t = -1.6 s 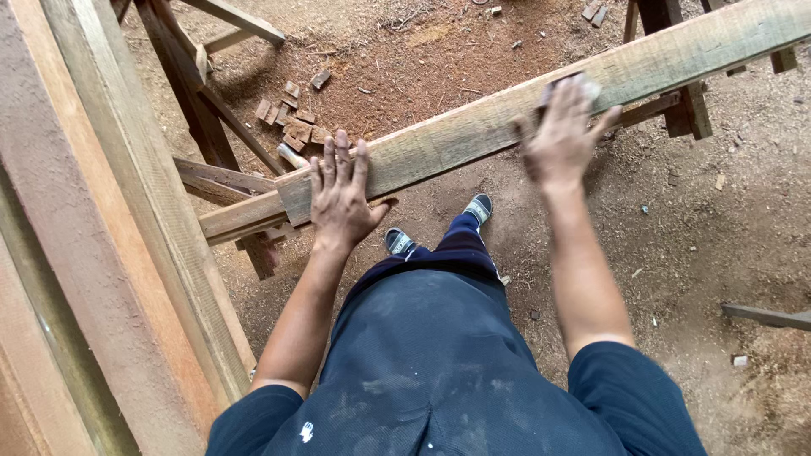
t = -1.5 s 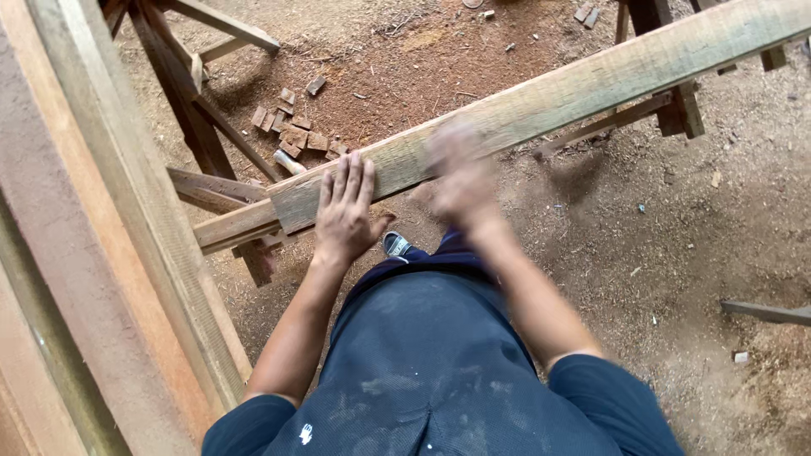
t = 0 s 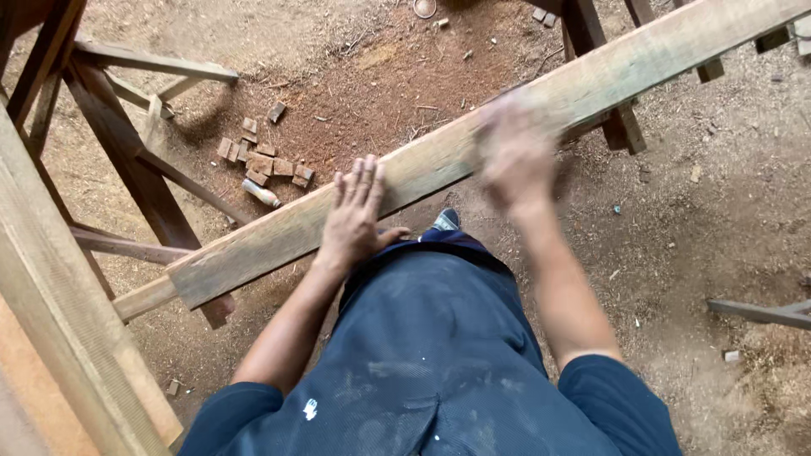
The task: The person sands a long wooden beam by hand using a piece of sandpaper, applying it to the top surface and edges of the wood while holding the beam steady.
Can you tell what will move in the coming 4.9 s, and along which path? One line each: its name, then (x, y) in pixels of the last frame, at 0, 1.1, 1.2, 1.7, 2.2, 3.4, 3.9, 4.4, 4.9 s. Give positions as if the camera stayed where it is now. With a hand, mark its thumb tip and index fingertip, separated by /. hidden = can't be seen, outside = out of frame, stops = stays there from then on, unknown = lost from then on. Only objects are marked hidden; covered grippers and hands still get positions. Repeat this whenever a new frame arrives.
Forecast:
folded piece of sandpaper: (503, 111) (463, 131) (432, 168) (435, 158) (451, 158) (563, 37) (551, 48) (492, 77) (496, 78)
left hand: (409, 231)/(373, 160) (434, 220)/(409, 149) (431, 219)/(409, 148) (434, 215)/(404, 148) (435, 204)/(423, 150) (405, 217)/(376, 147) (405, 209)/(383, 142) (401, 189)/(381, 140) (400, 199)/(381, 139)
right hand: (466, 146)/(491, 110) (466, 150)/(466, 137) (438, 182)/(441, 157) (433, 178)/(443, 158) (431, 202)/(452, 152) (511, 73)/(525, 35) (495, 91)/(535, 47) (466, 87)/(477, 76) (474, 92)/(477, 84)

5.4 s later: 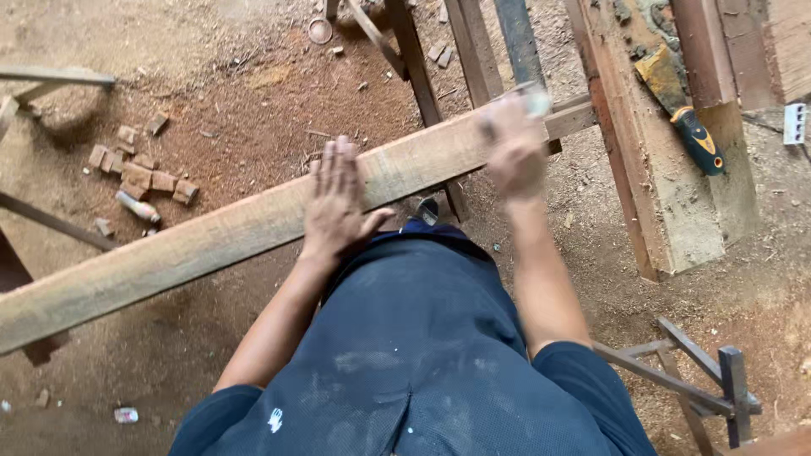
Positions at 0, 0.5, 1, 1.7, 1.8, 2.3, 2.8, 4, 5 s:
folded piece of sandpaper: (517, 108) (553, 124) (468, 171) (552, 116) (517, 134) (485, 139) (491, 136) (324, 204) (316, 249)
left hand: (391, 208)/(349, 147) (446, 221)/(411, 154) (438, 217)/(408, 151) (441, 201)/(410, 151) (445, 206)/(416, 151) (451, 215)/(423, 152) (448, 210)/(432, 157) (324, 212)/(334, 203) (312, 258)/(303, 242)
right hand: (483, 123)/(474, 128) (515, 142)/(512, 139) (470, 206)/(461, 187) (516, 140)/(522, 122) (493, 172)/(488, 163) (490, 174)/(483, 162) (486, 180)/(478, 162) (431, 181)/(423, 123) (380, 204)/(352, 166)

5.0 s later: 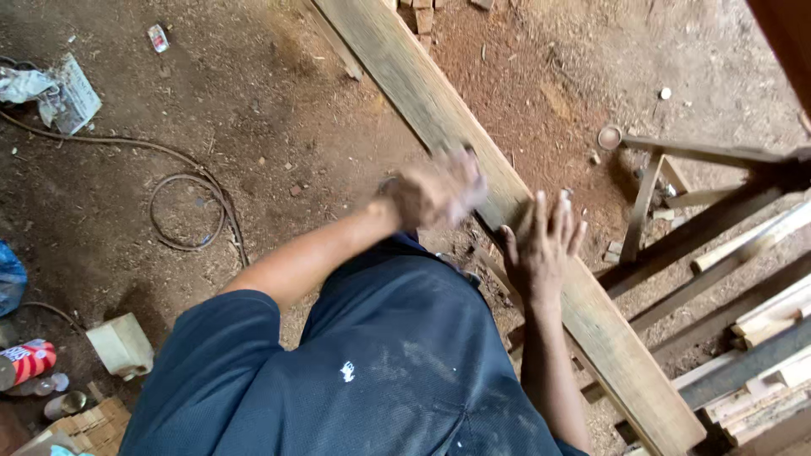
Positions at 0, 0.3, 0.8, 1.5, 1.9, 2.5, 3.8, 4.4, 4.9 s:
folded piece of sandpaper: (465, 180) (397, 71) (463, 165) (417, 97) (478, 187) (459, 141) (441, 139) (412, 77) (394, 50)
left hand: (456, 178)/(469, 166) (407, 85)/(404, 55) (449, 151)/(463, 130) (423, 113)/(421, 113) (475, 201)/(494, 177) (447, 150)/(466, 140) (437, 146)/(456, 129) (427, 93)/(436, 76) (417, 69)/(416, 38)
right hand: (507, 228)/(547, 196) (528, 214)/(549, 194) (541, 210)/(545, 201) (528, 228)/(545, 207) (504, 191)/(528, 157) (453, 186)/(501, 126) (466, 222)/(521, 165) (457, 208)/(514, 157) (451, 202)/(510, 150)

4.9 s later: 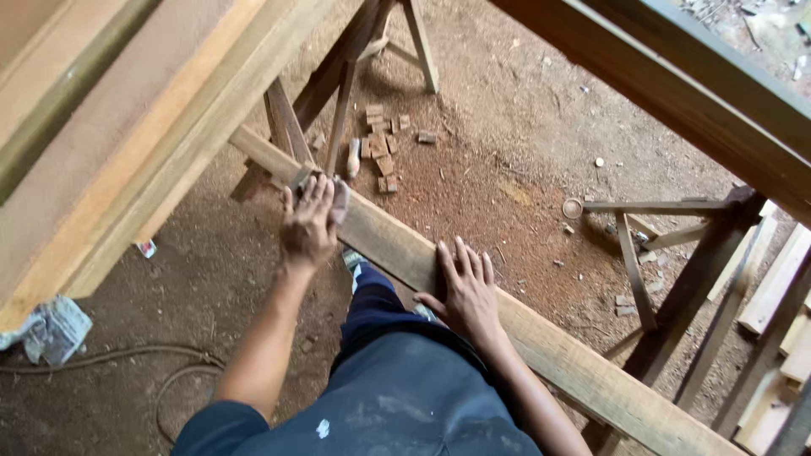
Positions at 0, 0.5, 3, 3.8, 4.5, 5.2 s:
folded piece of sandpaper: (327, 196) (321, 195) (447, 274) (357, 182) hidden hidden
left hand: (349, 206)/(342, 181) (337, 202)/(337, 215) (443, 286)/(455, 263) (370, 220)/(369, 176) (373, 184)/(372, 171) (375, 192)/(374, 179)
right hand: (414, 299)/(447, 241) (420, 314)/(455, 252) (443, 293)/(483, 238) (432, 295)/(480, 266) (408, 262)/(468, 259) (480, 287)/(503, 299)

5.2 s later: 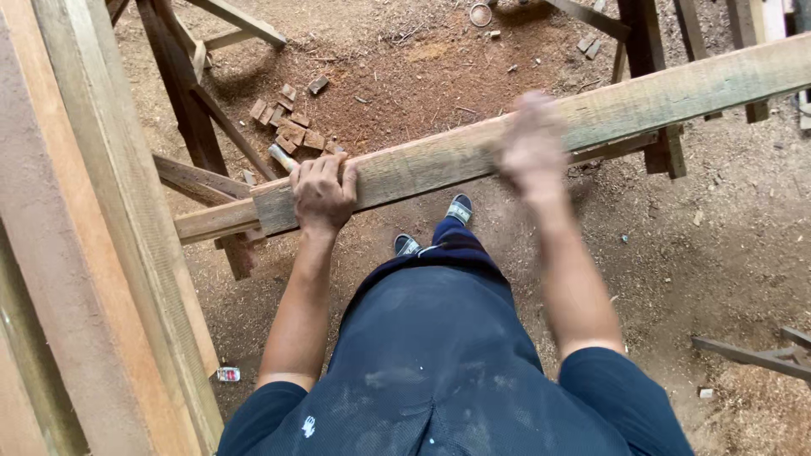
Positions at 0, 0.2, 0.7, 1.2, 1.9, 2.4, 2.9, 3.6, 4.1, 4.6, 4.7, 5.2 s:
left hand: (350, 161)/(340, 155) (362, 169)/(346, 154) (391, 212)/(367, 157) (395, 228)/(374, 164) (417, 216)/(390, 167) (431, 190)/(413, 152) (444, 192)/(429, 119) (445, 189)/(433, 113) (438, 181)/(426, 115) (482, 195)/(474, 111) (501, 192)/(499, 106) (539, 172)/(546, 91)
right hand: (499, 126)/(526, 112) (508, 138)/(564, 98) (570, 134)/(625, 110) (574, 127)/(606, 101) (655, 94)/(684, 88) (690, 93)/(659, 89) (509, 131)/(528, 91) (632, 95)/(599, 72) (446, 152)/(458, 110) (511, 138)/(517, 101) (510, 152)/(518, 112) (578, 127)/(593, 77)

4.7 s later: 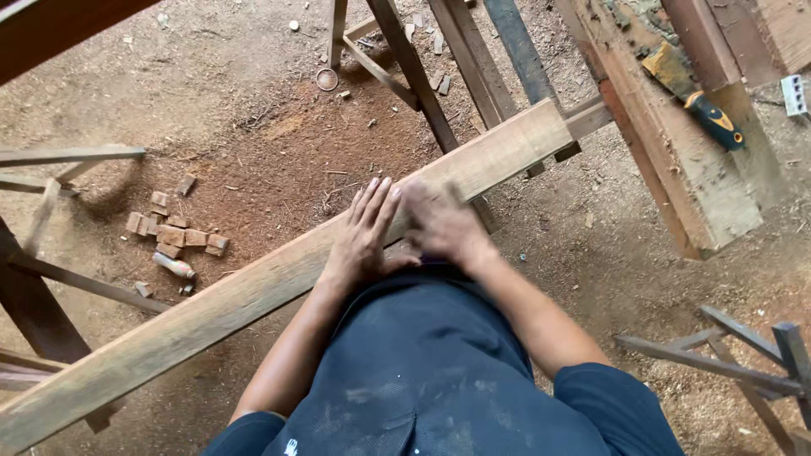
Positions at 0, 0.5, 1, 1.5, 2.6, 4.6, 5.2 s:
left hand: (420, 262)/(395, 188) (453, 230)/(436, 161) (455, 221)/(437, 155) (456, 216)/(429, 155) (402, 252)/(344, 192) (270, 261)/(263, 225) (366, 239)/(310, 213)
right hand: (420, 220)/(418, 182) (475, 185)/(472, 145) (462, 196)/(481, 138) (460, 203)/(475, 137) (491, 171)/(520, 110) (339, 230)/(341, 175) (348, 182)/(349, 151)

